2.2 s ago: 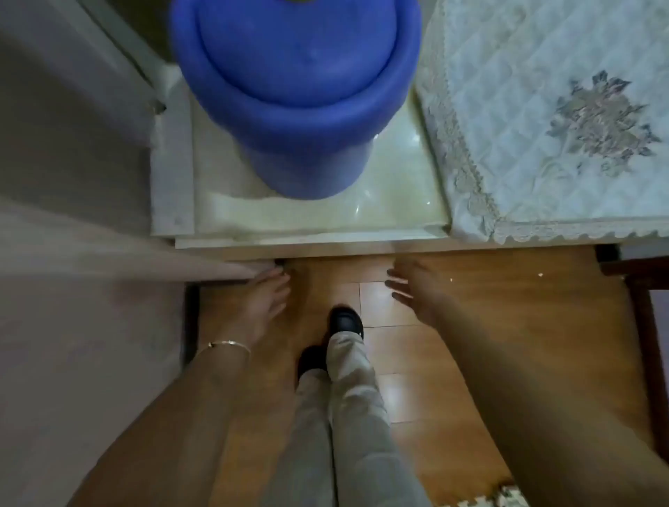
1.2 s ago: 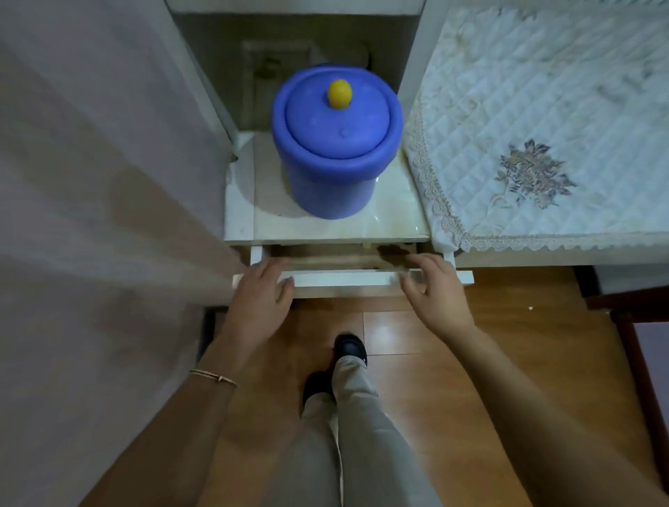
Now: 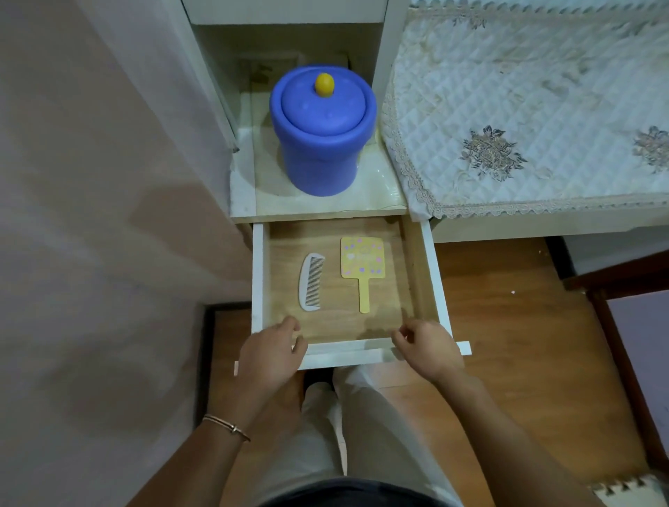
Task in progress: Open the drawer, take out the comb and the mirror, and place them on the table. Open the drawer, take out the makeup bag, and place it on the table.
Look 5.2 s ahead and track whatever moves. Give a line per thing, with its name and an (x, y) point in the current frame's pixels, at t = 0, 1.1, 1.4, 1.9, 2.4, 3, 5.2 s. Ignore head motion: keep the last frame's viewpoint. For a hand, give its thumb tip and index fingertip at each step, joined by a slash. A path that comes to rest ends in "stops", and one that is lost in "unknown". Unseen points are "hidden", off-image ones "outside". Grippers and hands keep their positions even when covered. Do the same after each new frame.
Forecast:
small white drawer with wooden bottom: (345, 295) (340, 302) (340, 302) (340, 302) (340, 302) (346, 292) (328, 238)
white comb: (310, 281) (324, 269) (388, 195) (447, 122) (438, 133) stops
yellow hand mirror: (363, 264) (369, 256) (438, 194) (498, 108) (490, 118) (482, 127) (482, 127)
left hand: (300, 327)/(298, 318) (318, 276)/(317, 269) (373, 210)/(372, 202) (441, 122)/(433, 124) (430, 146)/(423, 141) (298, 364)/(293, 359) unknown
right hand: (398, 330)/(403, 348) (364, 286)/(366, 283) (427, 247)/(426, 240) (489, 135)/(491, 136) (488, 161)/(495, 149) (408, 351)/(416, 345) unknown

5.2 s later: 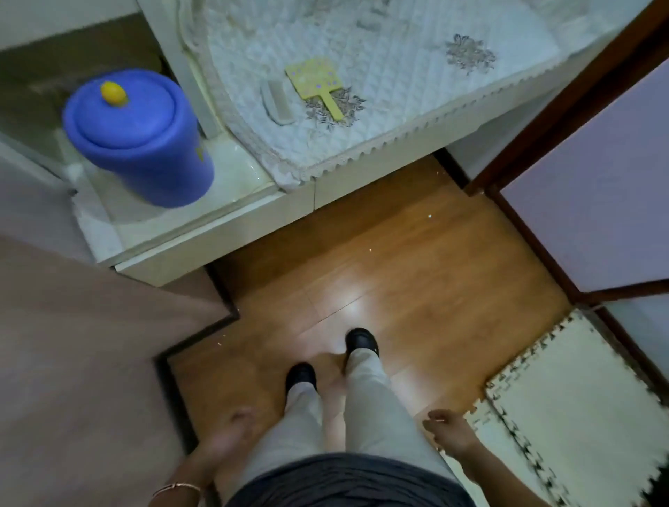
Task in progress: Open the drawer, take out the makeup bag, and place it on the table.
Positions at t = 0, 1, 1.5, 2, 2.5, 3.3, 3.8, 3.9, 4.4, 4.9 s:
wide white drawer: (397, 162) (397, 162) (397, 162) (397, 162) (397, 162) (433, 151) (446, 147) (450, 151) (469, 170) (466, 185)

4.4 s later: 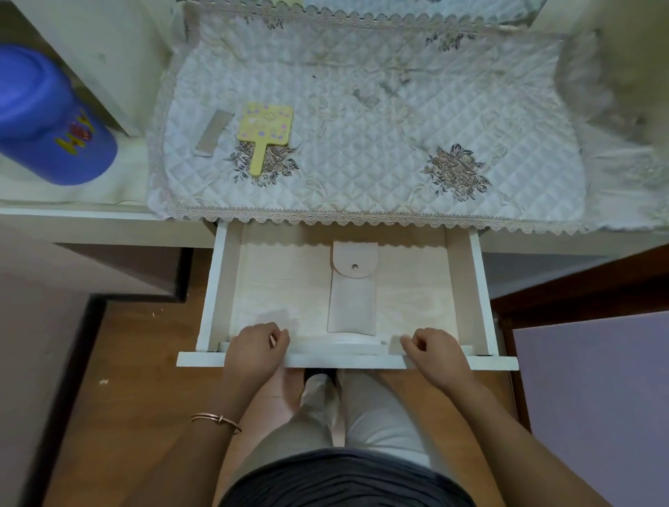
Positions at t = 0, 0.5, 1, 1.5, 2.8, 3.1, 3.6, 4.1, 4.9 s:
wide white drawer: (348, 298) (346, 313) (351, 317) (350, 319) (350, 314) (346, 313) (346, 280) (347, 246) (357, 244)
white makeup pouch with snap: (353, 287) (353, 287) (338, 296) (312, 279) (340, 140) stops
left hand: (283, 326)/(279, 345) (283, 357)/(282, 369) (263, 345)/(261, 330) (262, 347)/(262, 340) (277, 359)/(277, 356) (288, 390)/(289, 364) (299, 292)/(289, 297) (294, 225)/(292, 195) (291, 281)/(296, 280)
right hand: (403, 336)/(421, 358) (402, 361)/(422, 385) (347, 325)/(376, 318) (336, 299)/(346, 288) (382, 357)/(384, 345) (394, 398)/(403, 384) (393, 303)/(405, 285) (396, 242)/(401, 201) (427, 301)/(436, 279)

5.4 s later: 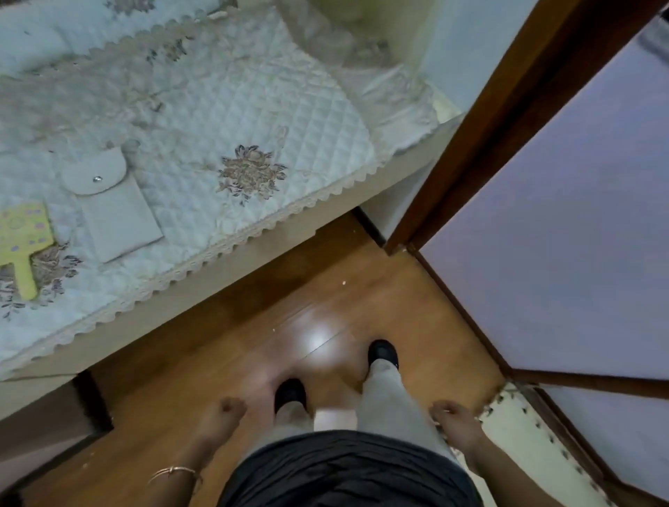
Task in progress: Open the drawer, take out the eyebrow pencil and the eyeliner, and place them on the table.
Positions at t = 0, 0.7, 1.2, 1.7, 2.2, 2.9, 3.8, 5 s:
small white drawer with wooden bottom: (387, 180) (387, 180) (387, 180) (387, 180) (395, 174) (405, 190) (435, 196) (420, 220)
slim silver eyebrow pencil: hidden hidden hidden hidden hidden (378, 190) (378, 190) (396, 211)
black eyeliner pen: hidden hidden hidden hidden hidden (437, 158) (437, 158) (426, 193)
left hand: (242, 405)/(241, 415) (340, 316)/(347, 318) (340, 269)/(346, 272) (397, 285)/(405, 282) (351, 223)/(348, 212) (376, 248)/(375, 242) (408, 242)/(404, 255) (401, 221)/(395, 226)
right hand: (430, 415)/(431, 418) (488, 266)/(483, 270) (478, 229)/(475, 235) (462, 199)/(459, 205) (406, 178)/(399, 180) (439, 208)/(433, 207) (470, 206)/(494, 210) (420, 211)/(417, 207)

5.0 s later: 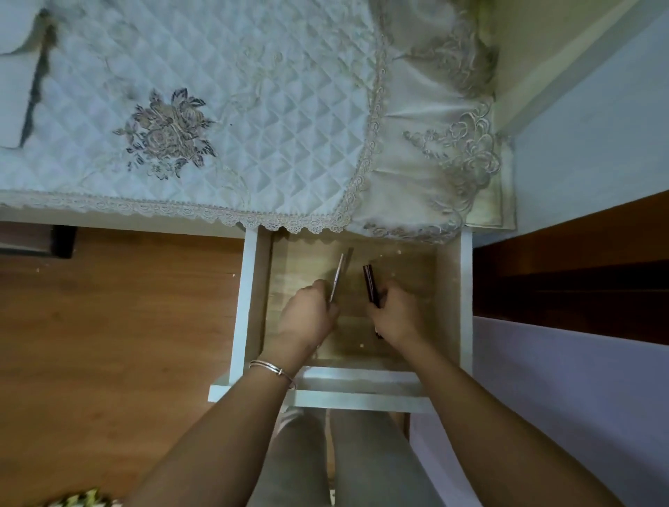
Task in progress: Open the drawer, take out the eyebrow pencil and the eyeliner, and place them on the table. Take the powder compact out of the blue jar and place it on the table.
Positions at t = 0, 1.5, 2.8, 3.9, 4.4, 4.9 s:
small white drawer with wooden bottom: (350, 319) (350, 319) (356, 270) (370, 234) stops
slim silver eyebrow pencil: (334, 284) (181, 121) (186, 116) stops
black eyeliner pen: (373, 296) (275, 118) stops
left hand: (332, 300)/(325, 298) (176, 171)/(184, 166) (290, 309)/(282, 254) (274, 297)/(271, 265) outside outside
right hand: (368, 303)/(374, 293) (311, 186)/(314, 168) (408, 306)/(436, 254) (431, 284)/(435, 232) unknown

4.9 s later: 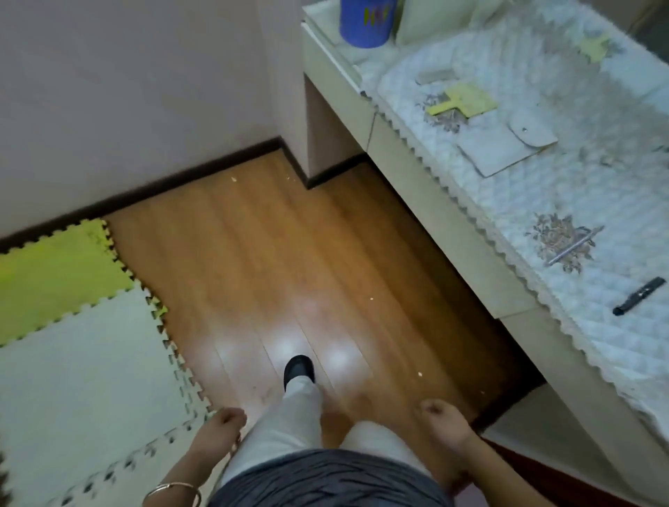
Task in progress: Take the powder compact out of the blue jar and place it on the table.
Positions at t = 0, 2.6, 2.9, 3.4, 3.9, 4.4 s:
left hand: (246, 420)/(246, 430) (216, 62)/(219, 63) (281, 12)/(283, 9) outside outside outside
right hand: (424, 414)/(418, 411) (317, 123)/(313, 119) (317, 70)/(320, 76) outside outside outside

